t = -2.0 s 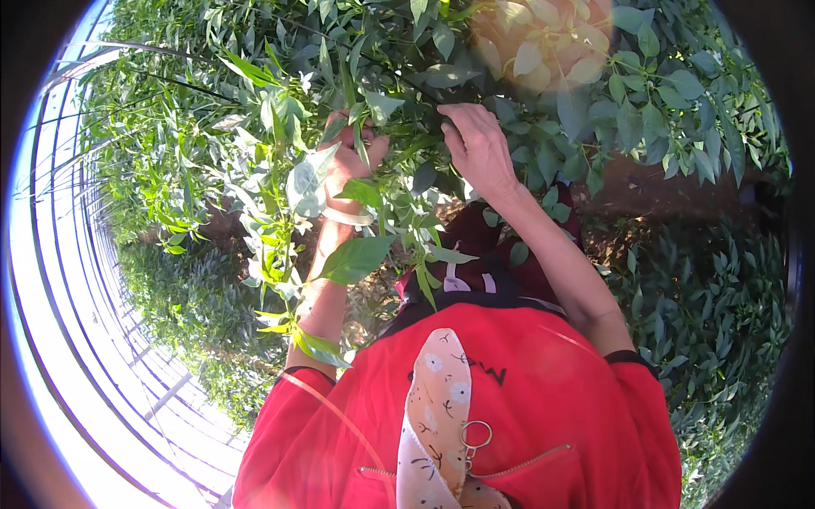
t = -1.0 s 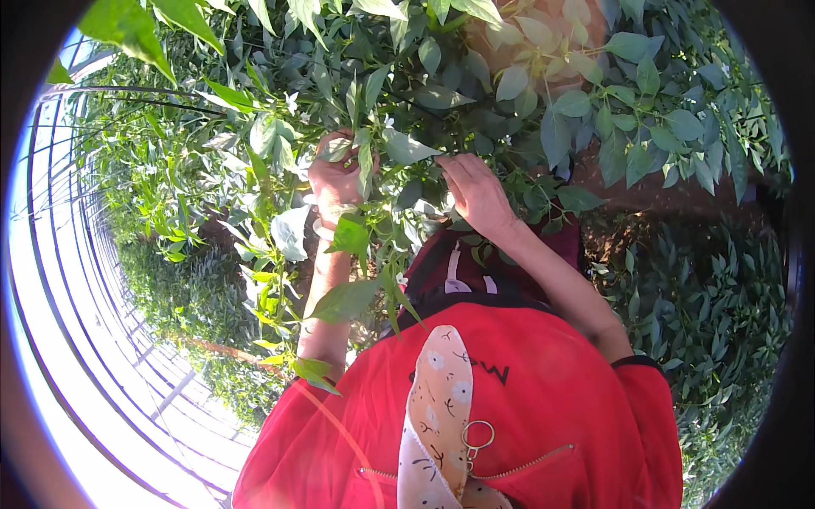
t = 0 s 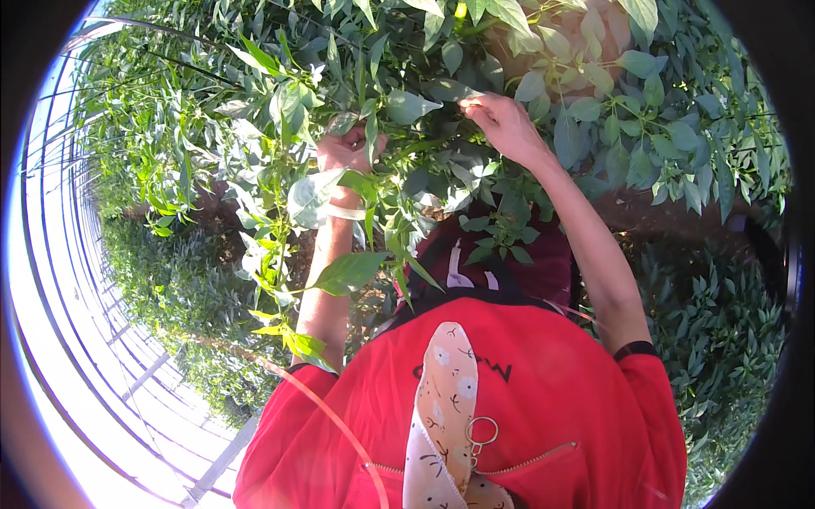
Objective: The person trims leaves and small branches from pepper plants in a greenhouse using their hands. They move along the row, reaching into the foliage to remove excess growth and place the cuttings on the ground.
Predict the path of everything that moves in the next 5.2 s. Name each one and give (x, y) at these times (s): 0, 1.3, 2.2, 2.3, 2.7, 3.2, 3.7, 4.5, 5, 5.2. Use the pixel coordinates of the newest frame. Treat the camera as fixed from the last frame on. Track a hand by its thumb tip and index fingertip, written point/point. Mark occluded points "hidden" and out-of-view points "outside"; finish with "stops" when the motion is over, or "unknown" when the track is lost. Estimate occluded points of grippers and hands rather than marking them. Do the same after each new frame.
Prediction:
long leafy pepper branch: (309, 197) (325, 171) (344, 183) (351, 183) (352, 173) (362, 160) (365, 166) (358, 166) (356, 151) (357, 145)
left hand: (384, 137)/(372, 127) (439, 144)/(441, 128) (476, 127)/(481, 122) (477, 127)/(482, 123) (430, 101)/(440, 98) (424, 86)/(426, 75) (440, 78)/(441, 63) (424, 83)/(424, 66) (428, 75)/(429, 57) (423, 80)/(422, 60)
right hand: (470, 111)/(465, 101) (513, 125)/(507, 114) (466, 73)/(456, 64) (450, 66)/(439, 53) (440, 9)/(452, 25) (468, 67)/(455, 56) (452, 40)/(438, 14) (447, 4)/(453, 23) (441, 32)/(444, 40) (444, 40)/(440, 43)

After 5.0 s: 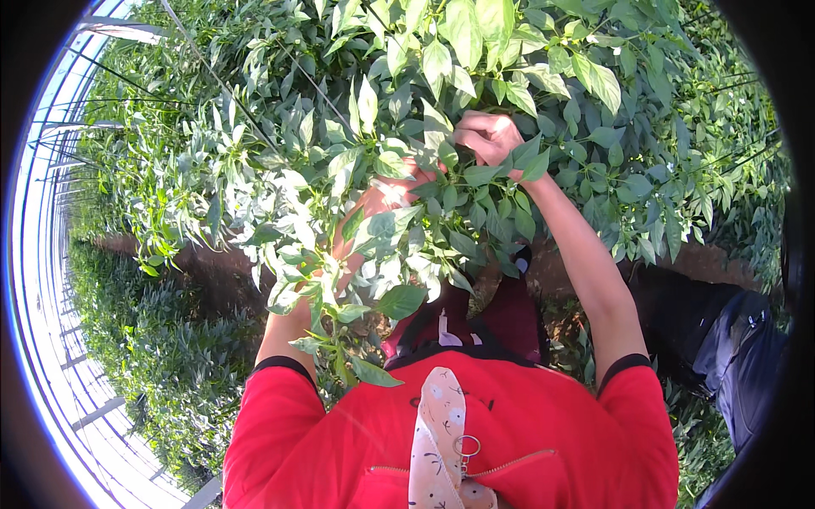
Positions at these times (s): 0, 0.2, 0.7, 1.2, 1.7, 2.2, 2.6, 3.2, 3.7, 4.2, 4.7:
long leafy pepper branch: (369, 229) (371, 224) (370, 253) (351, 272) (316, 249) (261, 234) (269, 229) (264, 221) (267, 225) (265, 220) (287, 216)
left hand: (438, 168)/(438, 152) (434, 172)/(433, 154) (418, 196)/(416, 177) (418, 225)/(423, 205) (363, 227)/(390, 208) (312, 209)/(321, 199) (318, 201)/(328, 187) (331, 210)/(343, 194) (334, 199)/(339, 184) (320, 186)/(327, 173) (333, 179)/(344, 160)
right hand: (460, 135)/(459, 141) (462, 142)/(456, 143) (528, 165)/(510, 161) (520, 211)/(509, 194) (369, 141)/(377, 108) (333, 110)/(345, 131) (364, 94)/(377, 124) (387, 111)/(401, 128) (389, 105)/(395, 139) (407, 127)/(416, 167) (362, 139)/(361, 158)

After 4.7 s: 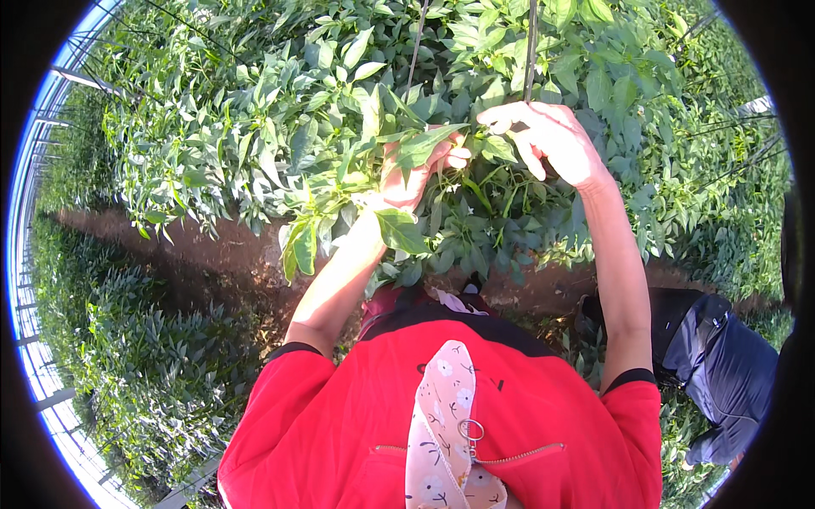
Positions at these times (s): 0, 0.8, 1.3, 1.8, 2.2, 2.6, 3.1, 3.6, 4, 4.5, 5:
long leafy pepper branch: (376, 172) (423, 160) (420, 150) (398, 135) hidden hidden hidden hidden hidden hidden hidden
pepper branch with long green chili: hidden hidden hidden hidden (459, 235) (455, 230) (331, 133) (318, 103) (388, 86) (401, 106) (388, 88)
gray support string: (416, 51) (416, 51) (416, 51) (416, 51) (416, 51) (416, 51) (394, 32) (495, 18) outside outside (444, 7)
left hand: (442, 145)/(449, 133) (481, 139)/(486, 128) (474, 146)/(478, 138) (459, 120)/(466, 106) (465, 265)/(472, 239) (451, 237)/(459, 211) (343, 147)/(352, 142) (346, 109)/(348, 106) (408, 109)/(414, 101) (409, 131)/(406, 113) (399, 105)/(402, 102)
right hand: (521, 111)/(495, 128) (513, 127)/(510, 129) (495, 96)/(487, 91) (483, 108)/(471, 100) (540, 181)/(530, 157) (488, 230)/(480, 214) (387, 55)/(380, 57) (475, 73)/(464, 91) (413, 67)/(399, 78) (445, 34)/(441, 47) (436, 31)/(432, 46)

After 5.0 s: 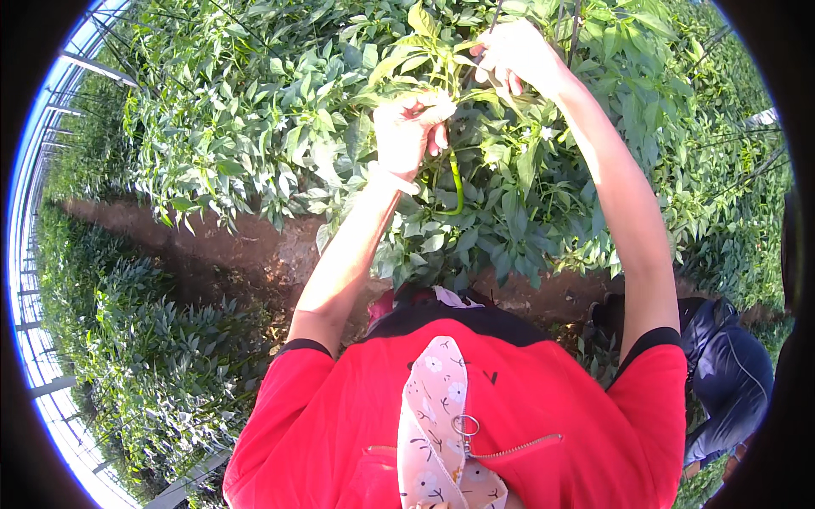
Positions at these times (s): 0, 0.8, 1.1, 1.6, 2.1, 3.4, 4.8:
pepper branch with long green chili: (446, 89) (440, 79) (418, 59) (447, 129) (367, 100) (440, 52) hidden
gray support string: (494, 19) (496, 11) (512, 6) (499, 35) hidden hidden hidden
left hand: (448, 106)/(450, 104) (437, 92)/(435, 88) (434, 76)/(433, 74) (375, 176)/(376, 166) (375, 108)/(377, 103) (411, 61)/(426, 50) (275, 123)/(275, 120)
right hand: (484, 40)/(478, 53) (485, 48)/(476, 55) (486, 62)/(477, 64) (490, 123)/(485, 98) (451, 5)/(455, 16) (464, 1)/(459, 12) (326, 28)/(351, 17)

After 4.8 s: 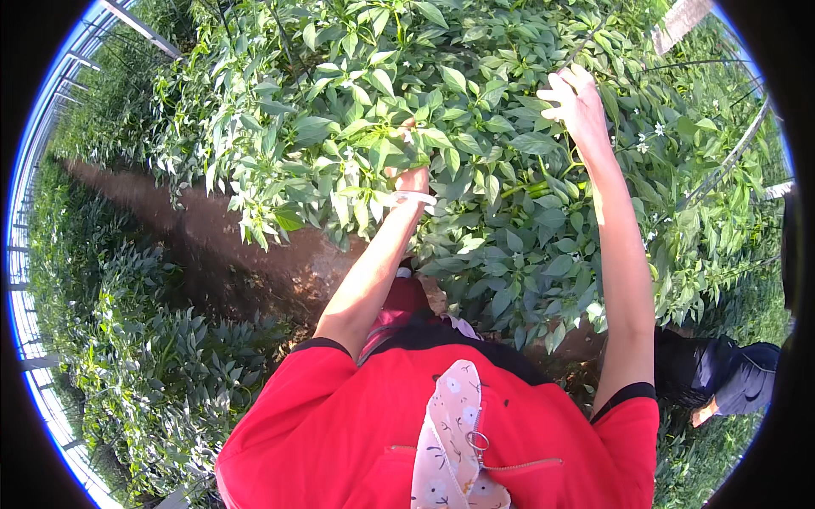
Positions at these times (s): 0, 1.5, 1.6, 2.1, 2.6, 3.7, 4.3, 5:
slender flowering pepper shoot: (407, 134) (502, 83) (500, 74) (536, 101) (538, 101) (547, 90) hidden hidden
thin dark support string: hidden (584, 52) (580, 46) (580, 28) (604, 32) (616, 50) hidden hidden
left hand: (422, 144)/(420, 140) (495, 85)/(498, 84) (501, 77)/(504, 77) (529, 93)/(533, 97) (522, 101)/(529, 94) (526, 81)/(539, 83) (449, 228)/(460, 222) (387, 226)/(392, 218)
right hand: (555, 78)/(560, 70) (520, 88)/(505, 95) (524, 82)/(508, 88) (550, 45)/(552, 58) (570, 51)/(563, 68) (583, 64)/(568, 73) (553, 339)/(550, 340) (432, 305)/(425, 305)

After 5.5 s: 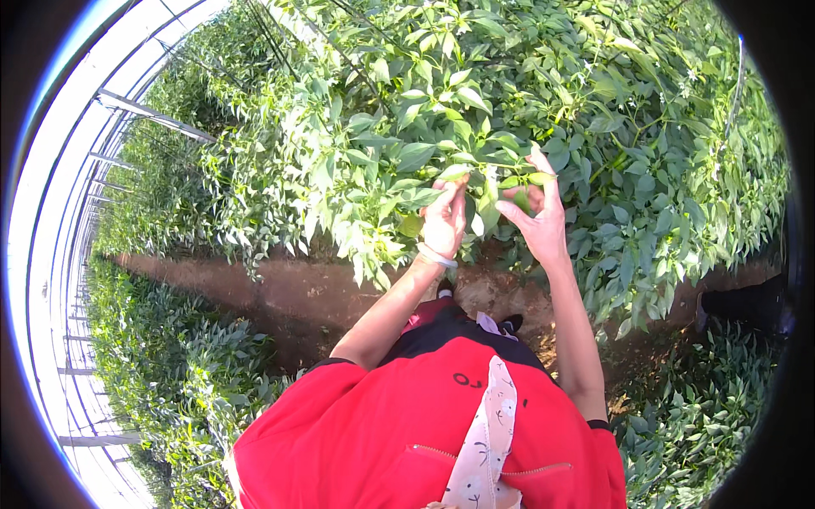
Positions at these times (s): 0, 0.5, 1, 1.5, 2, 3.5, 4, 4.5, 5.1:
tall pepper shoot with pointed leaves: hidden hidden hidden hidden outside (414, 22) (418, 13) (373, 16) (385, 3)
left hand: (462, 192)/(465, 179) (446, 214)/(454, 188) (387, 201)/(398, 185) (405, 188)/(418, 175) outside (408, 19)/(402, 12) (422, 28)/(415, 15) (370, 12)/(366, 3) outside
right hand: (504, 206)/(534, 163) (445, 119)/(466, 78) (459, 10)/(460, 29) (474, 56)/(475, 71) (468, 43)/(467, 49) (460, 2)/(466, 22) outside/(341, 1) outside outside

